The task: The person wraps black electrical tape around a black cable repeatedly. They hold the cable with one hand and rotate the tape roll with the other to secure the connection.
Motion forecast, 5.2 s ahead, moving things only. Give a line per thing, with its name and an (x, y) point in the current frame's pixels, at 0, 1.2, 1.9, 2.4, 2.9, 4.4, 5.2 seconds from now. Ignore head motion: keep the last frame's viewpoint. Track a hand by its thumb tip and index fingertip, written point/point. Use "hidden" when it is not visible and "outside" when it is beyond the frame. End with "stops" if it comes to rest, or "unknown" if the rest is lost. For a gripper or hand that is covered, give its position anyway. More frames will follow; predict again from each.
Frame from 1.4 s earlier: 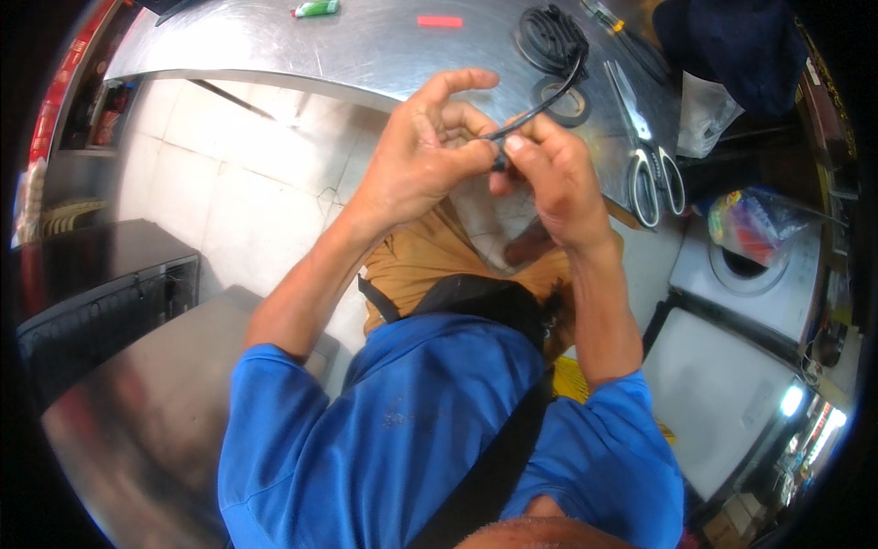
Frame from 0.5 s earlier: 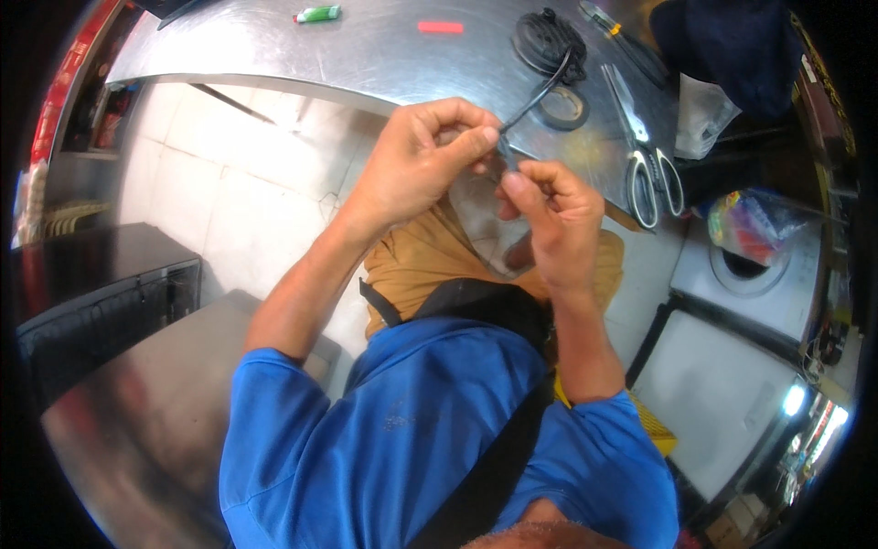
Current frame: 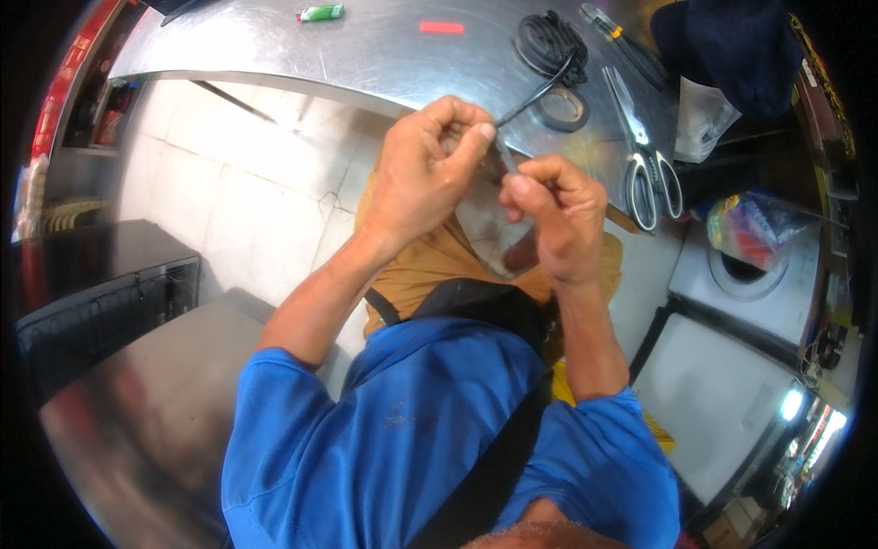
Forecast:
coiled black cable: (551, 52) (538, 41) (535, 40) (528, 53) (528, 54) (521, 42) (451, 18)
strip of black electrical tape: (505, 156) (498, 122) (478, 108) (487, 120) (483, 117) (481, 90) (489, 115)
left hand: (487, 129)/(484, 131) (495, 133)/(493, 120) (476, 114)/(490, 128) (480, 115)/(503, 127) (480, 120)/(495, 142) (506, 129)/(516, 138) (484, 124)/(480, 101)
right hand: (513, 176)/(507, 185) (496, 96)/(485, 109) (508, 127)/(496, 85) (496, 109)/(462, 83) (497, 108)/(484, 114) (493, 101)/(490, 107) (517, 129)/(522, 120)

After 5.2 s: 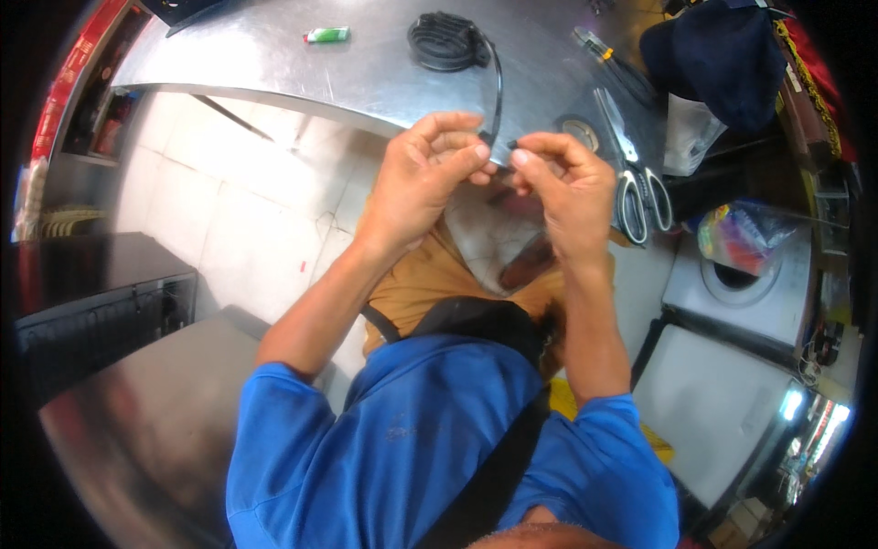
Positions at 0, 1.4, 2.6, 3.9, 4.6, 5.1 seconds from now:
coiled black cable: (453, 45) (458, 48) (457, 49) (471, 52) (473, 64) (490, 75)
strip of black electrical tape: (487, 139) (448, 159) (456, 155) hidden hidden (502, 186)
left hand: (482, 148)/(478, 125) (547, 193)/(565, 158) (450, 180)/(441, 157) (502, 182)/(508, 179) (495, 178)/(496, 181) (497, 177)/(495, 183)
right hand: (513, 152)/(518, 143) (621, 181)/(622, 169) (506, 210)/(513, 187) (535, 175)/(525, 179) (512, 189)/(508, 204) (507, 197)/(503, 215)

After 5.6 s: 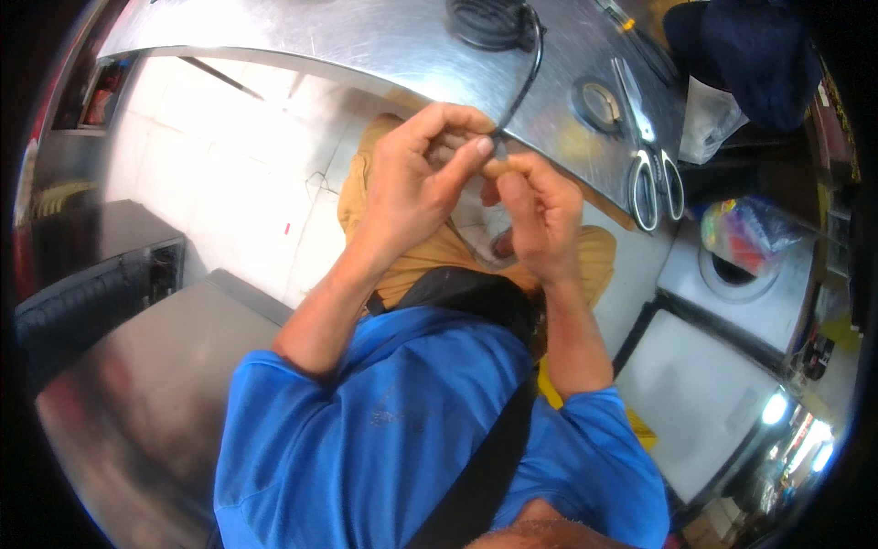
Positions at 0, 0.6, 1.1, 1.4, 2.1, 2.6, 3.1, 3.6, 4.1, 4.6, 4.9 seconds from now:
coiled black cable: (497, 25) (511, 27) (511, 29) (513, 30) (524, 28) (556, 18) (548, 25) (560, 31) stops
strip of black electrical tape: (499, 148) (469, 113) (485, 115) (487, 107) hidden hidden hidden (514, 130) (540, 137) stops
left hand: (486, 143)/(488, 130) (455, 109)/(458, 80) (475, 102)/(482, 71) (476, 106)/(480, 94) (482, 115)/(469, 111) (470, 106)/(474, 92) (463, 88)/(457, 80) (508, 129)/(506, 142) (536, 135)/(534, 139) (541, 130)/(538, 132) (536, 126)/(533, 129)
right hand: (499, 174)/(493, 180) (494, 116)/(476, 92) (497, 122)/(492, 100) (495, 111)/(497, 98) (496, 98)/(504, 99) (490, 79)/(497, 94) (499, 78)/(485, 64) (550, 123)/(555, 96) (549, 146)/(540, 139) (552, 137)/(542, 133) (548, 138)/(541, 142)

